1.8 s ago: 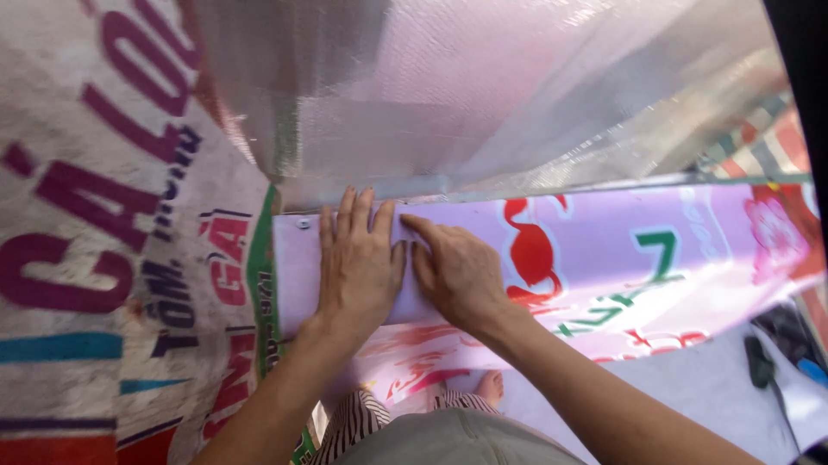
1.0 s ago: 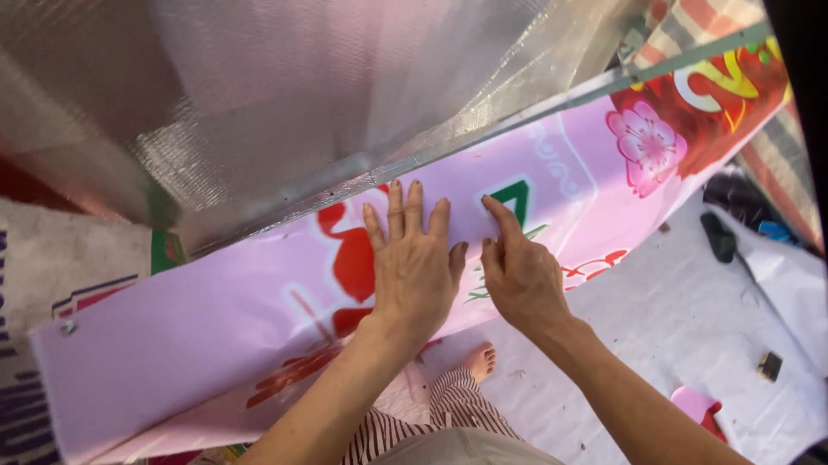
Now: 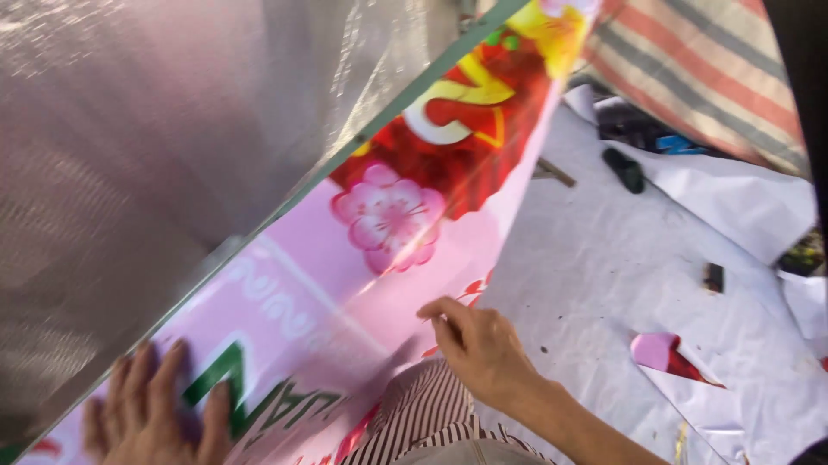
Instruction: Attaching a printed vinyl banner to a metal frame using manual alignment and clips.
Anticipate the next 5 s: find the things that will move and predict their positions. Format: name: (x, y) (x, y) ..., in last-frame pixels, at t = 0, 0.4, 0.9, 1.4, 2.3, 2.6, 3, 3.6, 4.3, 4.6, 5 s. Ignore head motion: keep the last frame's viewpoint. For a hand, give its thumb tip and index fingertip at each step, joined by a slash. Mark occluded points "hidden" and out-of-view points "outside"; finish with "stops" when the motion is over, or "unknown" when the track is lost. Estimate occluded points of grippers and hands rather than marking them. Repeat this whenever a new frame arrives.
pink floral printed vinyl banner: (349, 271) (400, 229) (523, 114) (536, 108) (543, 110) (574, 84) (533, 85) (511, 96) (532, 53) (557, 34) (540, 72)
left hand: (226, 391)/(178, 351) (264, 294)/(224, 272) (540, 104)/(521, 79) (546, 45)/(530, 26) (555, 24)/(551, 23) (552, 16)/(547, 14) outside (522, 9)/(515, 12) outside outside outside
right hand: (441, 327)/(425, 320) (524, 292)/(509, 291) (622, 175)/(599, 182) (636, 47)/(618, 47) (629, 59)/(627, 70) (655, 28)/(643, 43) outside (626, 6)/(634, 17) (634, 7)/(640, 8) outside/(651, 4) outside/(644, 11)

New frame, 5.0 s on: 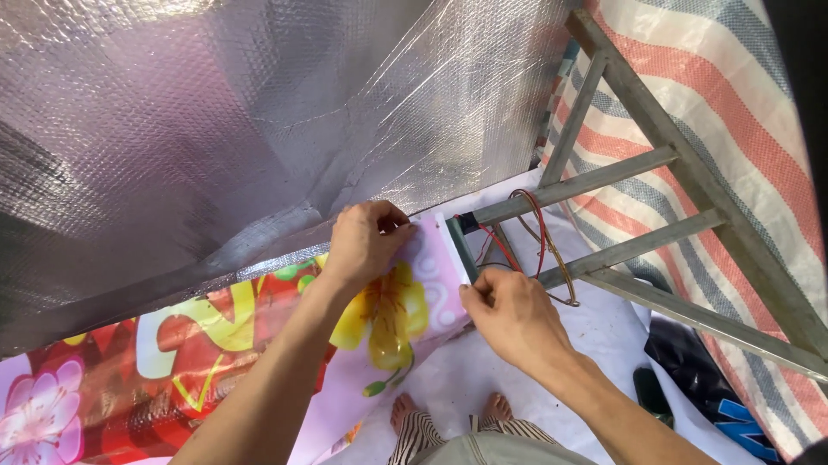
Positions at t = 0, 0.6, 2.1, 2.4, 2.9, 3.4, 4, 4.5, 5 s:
pink floral printed vinyl banner: (226, 368) (228, 364) (203, 343) (207, 353) (206, 360) (212, 364) (214, 360) (215, 361) (205, 370)
left hand: (405, 235)/(405, 228) (408, 230)/(406, 227) (405, 230)/(405, 222) (409, 231)/(404, 223) (417, 222)/(415, 218) (414, 224)/(419, 222) (409, 224)/(417, 222) (406, 223)/(412, 222) (413, 247)/(415, 224)
right hand: (472, 294)/(476, 309) (455, 290)/(464, 265) (423, 276)/(418, 240) (424, 277)/(419, 240) (429, 281)/(425, 238) (429, 281)/(428, 237) (431, 284)/(435, 232) (428, 279)/(426, 224) (433, 281)/(427, 225)

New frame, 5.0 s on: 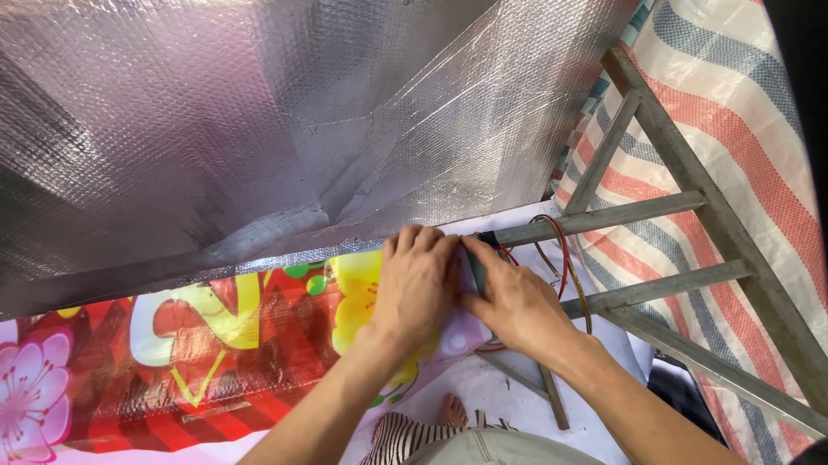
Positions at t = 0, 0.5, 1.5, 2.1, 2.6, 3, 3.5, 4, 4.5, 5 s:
pink floral printed vinyl banner: (233, 362) (229, 369) (229, 384) stops
left hand: (452, 265)/(455, 243) (452, 285)/(451, 250) (447, 281)/(443, 247) (446, 280)/(443, 249) (447, 280)/(443, 248) (447, 278)/(442, 246) (447, 278)/(443, 245) (447, 278)/(436, 238) (443, 255)/(436, 237) (440, 250)/(440, 247)
right hand: (469, 302)/(467, 245) (470, 304)/(464, 252) (488, 241)/(469, 239) (462, 243)/(457, 232) (461, 244)/(456, 232) (464, 240)/(456, 230) (455, 246)/(456, 242) (454, 253)/(459, 248) stops

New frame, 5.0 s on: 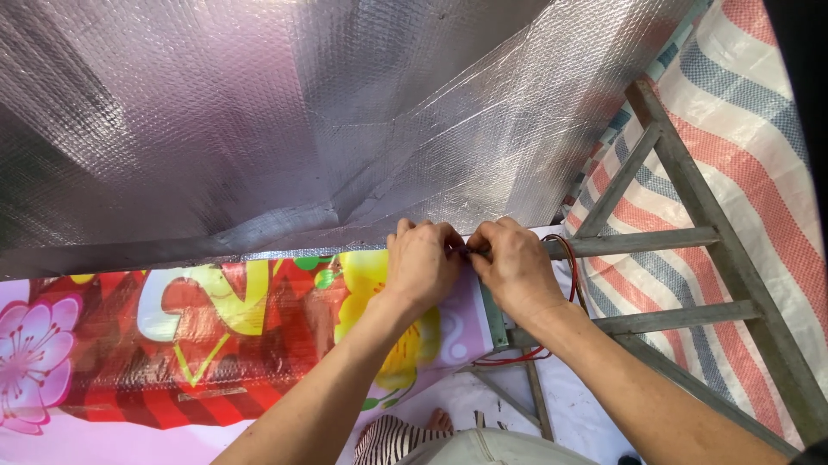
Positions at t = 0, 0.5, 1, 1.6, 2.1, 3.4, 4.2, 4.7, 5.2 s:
pink floral printed vinyl banner: (233, 359) (237, 358) (238, 360) (245, 354) (242, 362) (261, 345) (269, 343) (281, 338) (287, 337)
left hand: (456, 255)/(456, 252) (458, 255)/(463, 251) (458, 257)/(463, 251) (458, 275)/(467, 272) (457, 264)/(463, 257) (458, 280)/(462, 256) (473, 255)/(461, 245) (473, 259)/(468, 245) (482, 261)/(485, 256)
right hand: (475, 263)/(473, 252) (480, 263)/(482, 253) (484, 269)/(487, 261) (487, 280)/(492, 273) (484, 277)/(492, 273) (489, 305)/(494, 298) (505, 316)/(512, 306) (506, 316)/(514, 309) (498, 327)/(505, 319)

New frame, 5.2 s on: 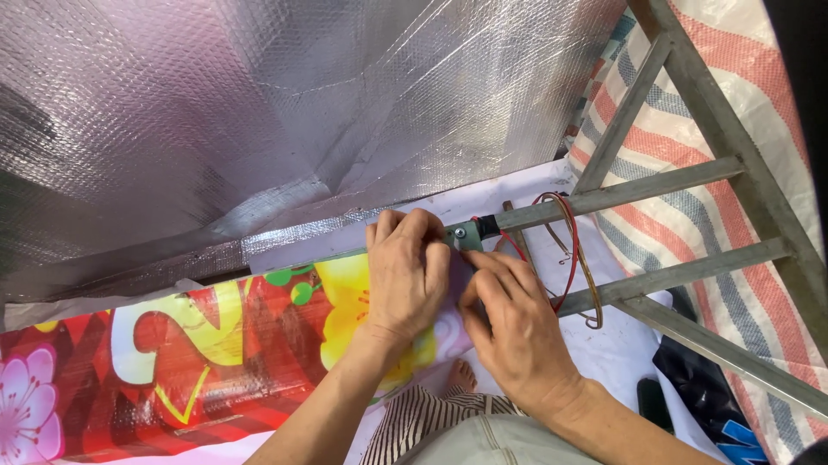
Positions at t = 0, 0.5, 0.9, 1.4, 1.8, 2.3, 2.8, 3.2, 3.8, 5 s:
pink floral printed vinyl banner: (226, 368) (217, 374) (222, 366) (223, 368) (228, 364) (227, 367) (229, 367) (228, 372) (177, 399) (119, 405)
left hand: (439, 244)/(443, 237) (441, 236)/(446, 221) (436, 248)/(431, 226) (438, 236)/(424, 224) (441, 227)/(426, 217) (436, 243)/(413, 221) (420, 208)/(407, 214) (424, 211)/(406, 216) (371, 275)/(356, 238) (290, 301)/(267, 267)
right hand: (467, 312)/(472, 304) (464, 309)/(462, 275) (464, 308)/(460, 263) (464, 307)/(467, 287) (464, 305)/(471, 291) (467, 305)/(472, 295) (465, 303)/(471, 293) (469, 284)/(471, 271) (449, 279)/(456, 280) (523, 423)/(518, 402)

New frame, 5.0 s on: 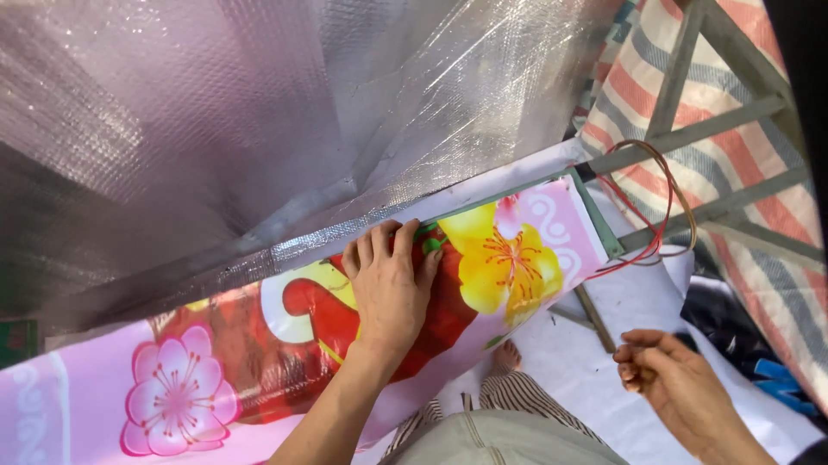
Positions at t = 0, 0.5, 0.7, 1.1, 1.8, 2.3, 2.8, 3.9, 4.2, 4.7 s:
pink floral printed vinyl banner: (298, 355) (301, 351) (303, 350) (323, 343) (345, 331) (338, 333) (337, 329) (336, 348) (335, 348) (329, 348)
left hand: (437, 252)/(414, 223) (447, 251)/(425, 222) (448, 253)/(426, 227) (432, 237)/(422, 223) (432, 247)/(419, 227) (422, 220)/(406, 220) (419, 208)/(402, 214) (414, 235)/(417, 227) (423, 233)/(419, 230) (423, 230)/(422, 225)
right hand: (639, 354)/(628, 338) (537, 315)/(538, 293) (541, 303)/(543, 292) (597, 337)/(590, 346) (636, 332)/(645, 355) (628, 328)/(643, 348) (609, 302)/(605, 317) (607, 331)/(614, 343) (602, 325)/(608, 335) (617, 299)/(626, 287)

